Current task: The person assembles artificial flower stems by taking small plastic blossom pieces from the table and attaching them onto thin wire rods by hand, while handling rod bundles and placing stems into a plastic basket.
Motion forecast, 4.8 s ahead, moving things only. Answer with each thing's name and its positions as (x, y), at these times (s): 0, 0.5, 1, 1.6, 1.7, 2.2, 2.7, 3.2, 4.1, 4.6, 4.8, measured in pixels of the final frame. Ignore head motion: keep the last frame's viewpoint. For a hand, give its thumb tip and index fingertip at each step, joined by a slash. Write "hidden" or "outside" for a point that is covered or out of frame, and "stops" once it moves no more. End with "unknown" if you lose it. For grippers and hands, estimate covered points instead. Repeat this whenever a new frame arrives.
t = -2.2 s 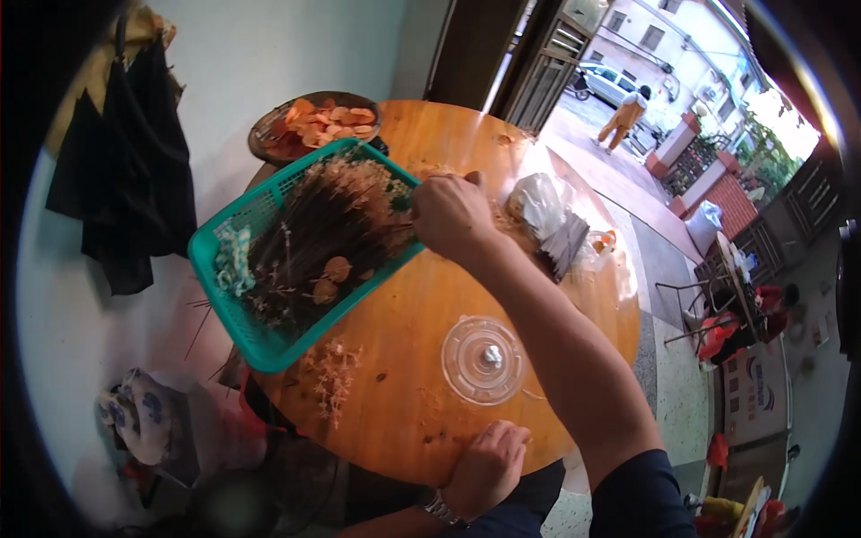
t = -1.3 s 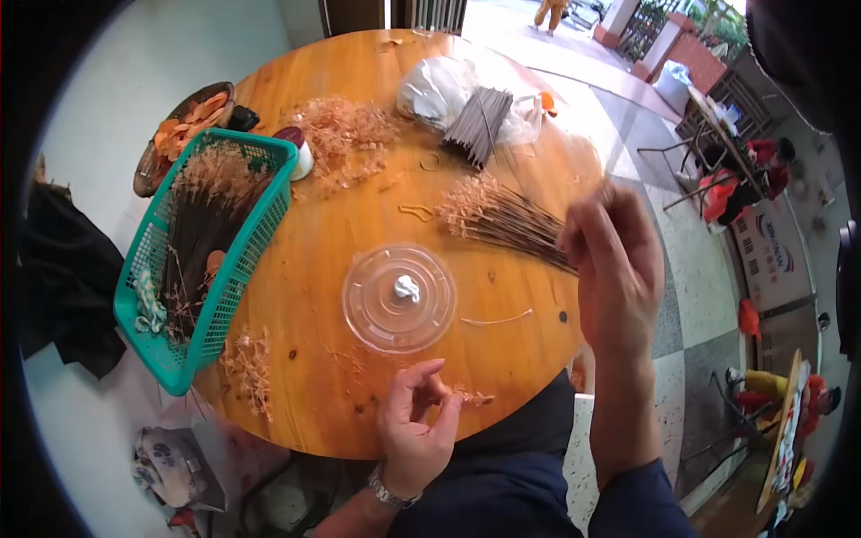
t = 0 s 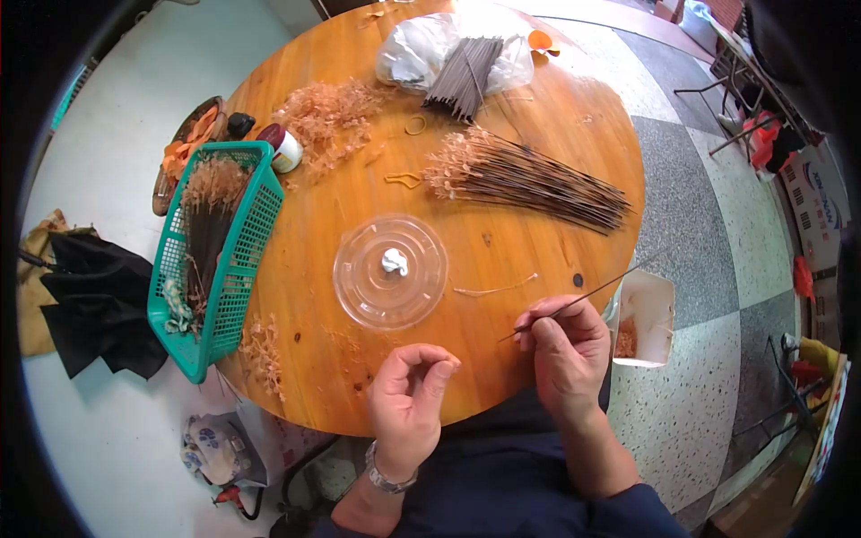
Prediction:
thin brown wire stem: (587, 295) (555, 326) (557, 323) (565, 321) (566, 322) (566, 341) (557, 301) (525, 282) (209, 214) hidden hidden
thin brown wire stem: hidden hidden hidden hidden hidden hidden hidden hidden hidden (214, 172) (283, 196)
small peach blossom sprig: (455, 362) (451, 361) (454, 365) (456, 363) (455, 362) (453, 363) (454, 362) (454, 318) hidden hidden hidden
left hand: (447, 361)/(444, 358) (446, 368)/(443, 360) (454, 368)/(449, 362) (452, 364)/(450, 357) (451, 362)/(450, 358) (449, 362)/(449, 360) (450, 363)/(449, 362) (438, 364)/(438, 360) (448, 382)/(447, 369) stops
right hand: (535, 323)/(535, 308) (482, 353)/(490, 338) (479, 358)/(485, 342) (481, 353)/(484, 340) (481, 353)/(484, 340) (477, 357)/(478, 347) (530, 348)/(550, 352) (559, 262)/(554, 262) (218, 181)/(225, 173) (220, 161)/(223, 153) (336, 150)/(347, 160)

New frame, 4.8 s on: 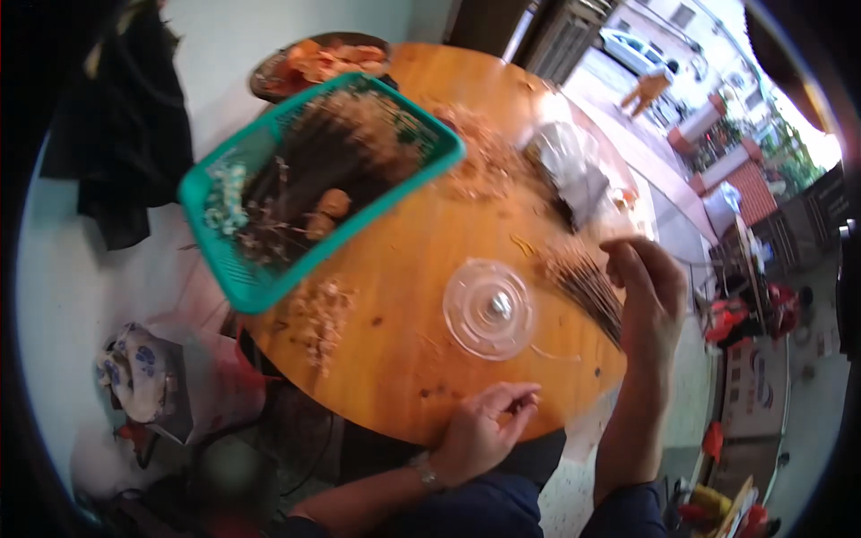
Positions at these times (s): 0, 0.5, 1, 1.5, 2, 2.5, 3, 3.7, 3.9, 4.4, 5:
thin brown wire stem: (520, 218) (607, 382) (615, 383) (616, 380) (616, 378) (618, 371) (613, 369) (615, 397) (620, 395) (618, 392) (614, 390)
small peach blossom piece: hidden (519, 396) (521, 384) hidden hidden hidden hidden (542, 398) stops
left hand: (529, 408)/(532, 391) (523, 401)/(530, 379) (522, 391)/(519, 356) (524, 392)/(538, 376) (525, 396)/(534, 380) (536, 403)/(541, 387) (526, 392)/(535, 392) (535, 406)/(527, 396) (538, 405)/(533, 400) (538, 402)/(545, 392) (536, 402)/(544, 393)
right hand: (618, 247)/(604, 249) (594, 385)/(593, 379) (586, 387)/(591, 379) (582, 387)/(586, 377) (582, 387)/(588, 378) (584, 384)/(584, 376) (585, 384)/(585, 373) (567, 399)/(577, 392) (566, 401)/(578, 395) (563, 401)/(575, 395) (556, 401)/(567, 394)

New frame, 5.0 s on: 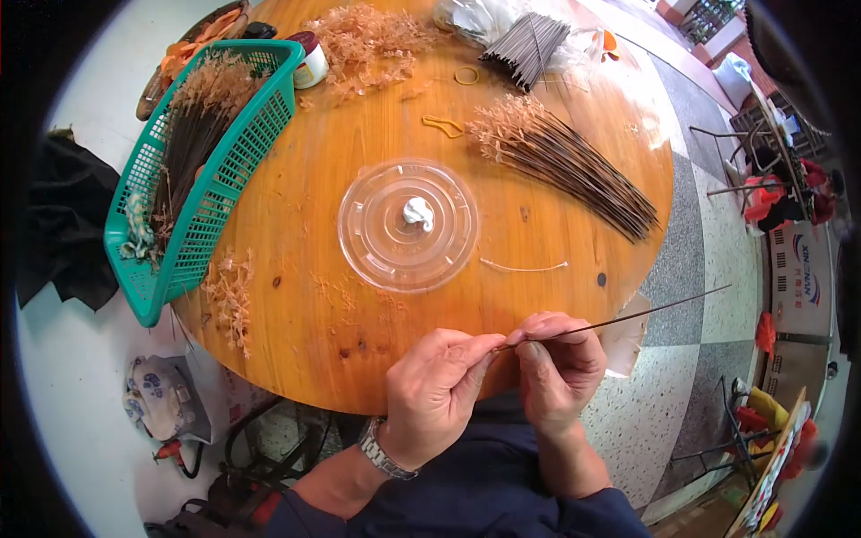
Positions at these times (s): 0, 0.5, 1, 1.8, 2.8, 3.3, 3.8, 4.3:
thin brown wire stem: (615, 320) (625, 353) (595, 382) (584, 322) (197, 95) hidden hidden hidden
left hand: (488, 349)/(494, 335) (489, 350)/(496, 339) (488, 358)/(497, 347) (477, 355)/(479, 336) (437, 368)/(438, 345) (441, 372)/(445, 355) (276, 333)/(269, 326) (300, 325)/(273, 296)
right hand: (520, 344)/(532, 334) (515, 348)/(525, 340) (517, 352)/(519, 349) (582, 337)/(576, 329) (228, 64)/(231, 54) (234, 66)/(242, 60) (558, 44)/(570, 59) (547, 51)/(566, 57)

